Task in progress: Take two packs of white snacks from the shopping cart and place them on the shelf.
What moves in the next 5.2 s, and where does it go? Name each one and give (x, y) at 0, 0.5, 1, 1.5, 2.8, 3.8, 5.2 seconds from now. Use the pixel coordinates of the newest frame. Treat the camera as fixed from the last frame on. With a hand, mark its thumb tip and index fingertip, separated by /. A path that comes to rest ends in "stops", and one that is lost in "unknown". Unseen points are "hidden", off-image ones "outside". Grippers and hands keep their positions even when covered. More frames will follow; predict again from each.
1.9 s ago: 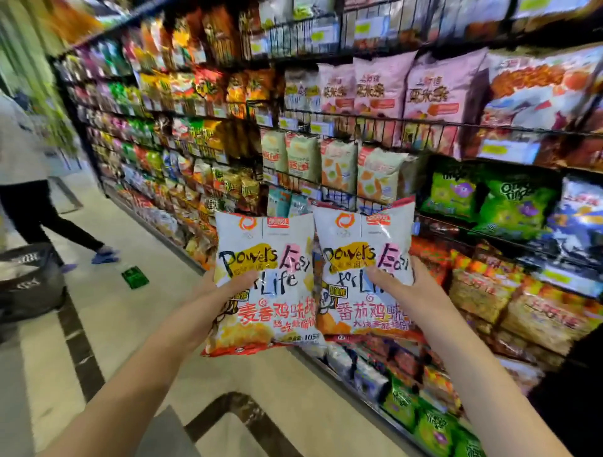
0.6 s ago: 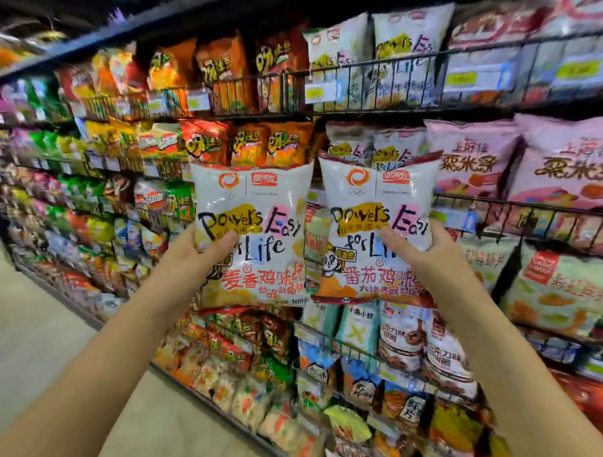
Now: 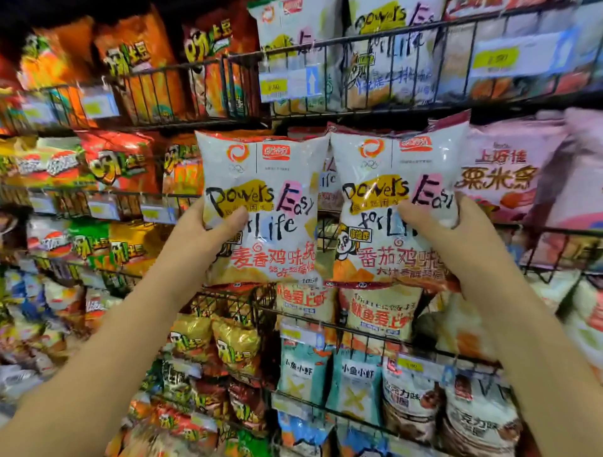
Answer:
white wheat chicken snack bag with red trim: (262, 209) (265, 174) (256, 145) (257, 147) (277, 145) (293, 156) (308, 171)
white tomato chicken snack bag with maroon trim: (396, 204) (390, 174) (387, 128) (370, 168) (384, 179) (358, 165) (358, 165)
left hand: (244, 209)/(239, 201) (253, 170)/(255, 164) (241, 147)/(242, 137) (243, 153)/(245, 141) (264, 148)/(260, 135) (286, 173)/(280, 146) (299, 174)/(286, 154)
right hand: (407, 201)/(443, 185) (385, 175)/(429, 154) (384, 154)/(414, 127) (366, 181)/(397, 172) (404, 186)/(424, 185) (303, 180)/(326, 158) (311, 188)/(346, 162)

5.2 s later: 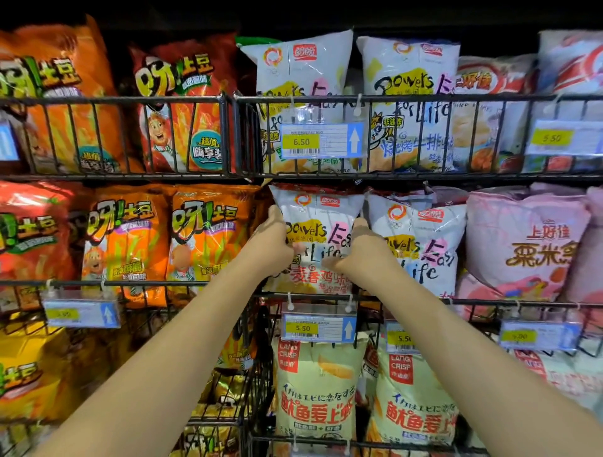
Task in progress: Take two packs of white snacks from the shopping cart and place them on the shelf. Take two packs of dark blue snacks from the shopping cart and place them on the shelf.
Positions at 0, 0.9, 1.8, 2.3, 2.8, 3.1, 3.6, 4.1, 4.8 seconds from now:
left hand: (302, 242)/(279, 215) (331, 271)/(316, 211) outside unknown
right hand: (321, 259)/(354, 226) (357, 265)/(374, 240) unknown

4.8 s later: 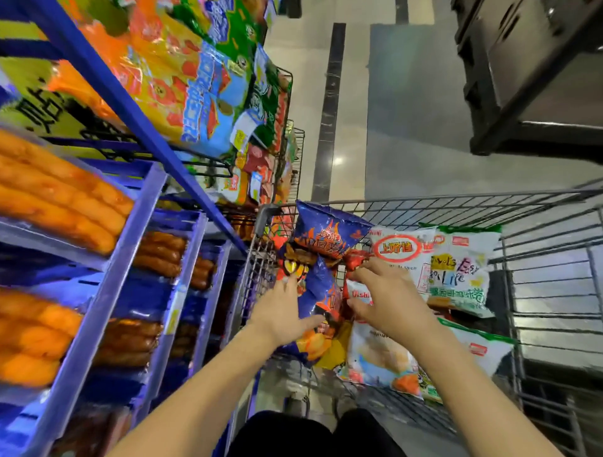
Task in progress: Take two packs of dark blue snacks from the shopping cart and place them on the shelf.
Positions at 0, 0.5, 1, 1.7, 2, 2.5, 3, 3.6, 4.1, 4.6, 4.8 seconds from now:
dark blue barbecue potato chip bag: (316, 306) (320, 307) (285, 289) (251, 277) (242, 261) (255, 250) (264, 273) (254, 449) outside hidden hidden
dark blue barbecue potato chip bag: (329, 232) (329, 232) (329, 232) (309, 228) (325, 224) (367, 251) (388, 269) (387, 343) outside hidden hidden
left hand: (324, 316)/(291, 272) (325, 324)/(292, 286) (283, 306)/(263, 277) (252, 291)/(232, 269) (243, 275)/(224, 254) (244, 261)/(239, 234) (248, 292)/(248, 253) outside/(217, 437) unknown
right hand: (353, 307)/(356, 285) (356, 290)/(357, 273) (338, 269)/(361, 254) (304, 241)/(312, 229) (317, 226)/(337, 213) (371, 235)/(377, 222) (396, 247)/(394, 232) (388, 323)/(367, 295) outside unknown

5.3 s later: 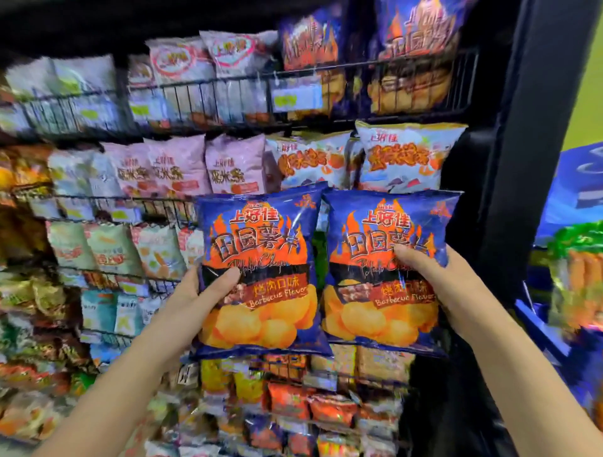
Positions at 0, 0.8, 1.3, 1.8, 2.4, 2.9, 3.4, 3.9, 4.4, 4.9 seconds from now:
dark blue barbecue potato chip bag: (260, 273) (227, 139) (269, 80) (287, 29) (284, 18) (289, 17) (298, 21) (302, 26) outside outside
dark blue barbecue potato chip bag: (386, 271) (338, 136) (378, 61) outside outside outside (406, 41) (408, 40) (410, 33) (410, 33)
left hand: (231, 267)/(222, 245) (198, 133)/(221, 126) (251, 76)/(260, 72) (269, 25)/(277, 17) (265, 19)/(270, 7) (277, 17)/(277, 9) (285, 20)/(283, 11) (283, 29)/(284, 19) outside (279, 13)/outside
right hand: (395, 247)/(389, 233) (352, 108)/(359, 107) (396, 28)/(397, 32) outside outside outside (409, 27)/(422, 34) (420, 27)/(449, 17) outside (300, 7)/outside

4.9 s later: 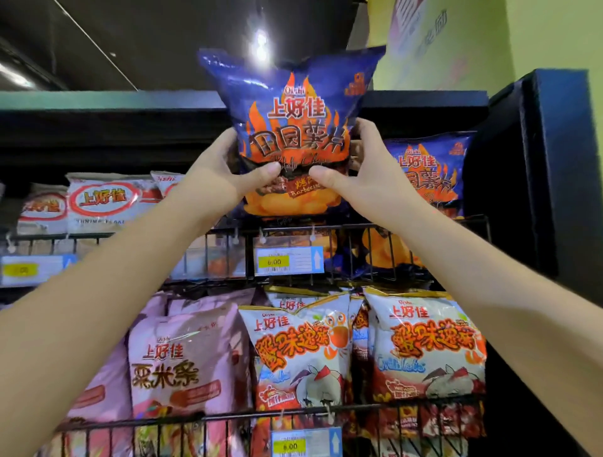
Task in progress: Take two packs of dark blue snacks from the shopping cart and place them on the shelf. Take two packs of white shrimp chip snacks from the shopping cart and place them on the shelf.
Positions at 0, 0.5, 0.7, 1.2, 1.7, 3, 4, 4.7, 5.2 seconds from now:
dark blue barbecue potato chip bag: (294, 139) (292, 170) (294, 192) (295, 208) (296, 209) hidden hidden hidden hidden
left hand: (278, 170)/(265, 139) (276, 187)/(240, 141) (277, 192)/(243, 148) (283, 211)/(250, 164) (283, 223)/(252, 177) outside unknown
right hand: (309, 167)/(341, 122) (314, 179)/(348, 137) (316, 186)/(343, 139) (316, 208)/(343, 157) (318, 220)/(340, 178) unknown

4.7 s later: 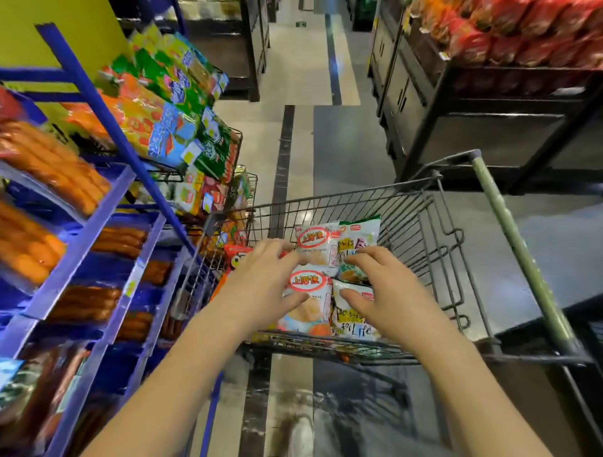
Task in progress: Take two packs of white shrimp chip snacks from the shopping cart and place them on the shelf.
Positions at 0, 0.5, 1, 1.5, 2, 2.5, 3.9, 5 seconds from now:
white Oishi shrimp flakes bag: (307, 300) (307, 300) (307, 300) (306, 300) (306, 308) (279, 274) (242, 250) (202, 236)
white Oishi shrimp flakes bag: (318, 245) (318, 245) (318, 245) (318, 245) (318, 245) (318, 248) (313, 253) (291, 213)
left hand: (308, 293)/(308, 257) (306, 266)/(299, 241) (305, 268)/(299, 251) (307, 295)/(291, 285) (306, 305)/(301, 297) (287, 260)/(275, 250) (246, 227)/(239, 228) (192, 212)/(190, 205)
right hand: (341, 287)/(344, 251) (334, 260)/(334, 237) (329, 253)/(327, 237) (323, 259)/(325, 246) (331, 267)/(336, 255) (329, 251)/(338, 246) (310, 234)/(318, 233) (287, 193)/(289, 182)

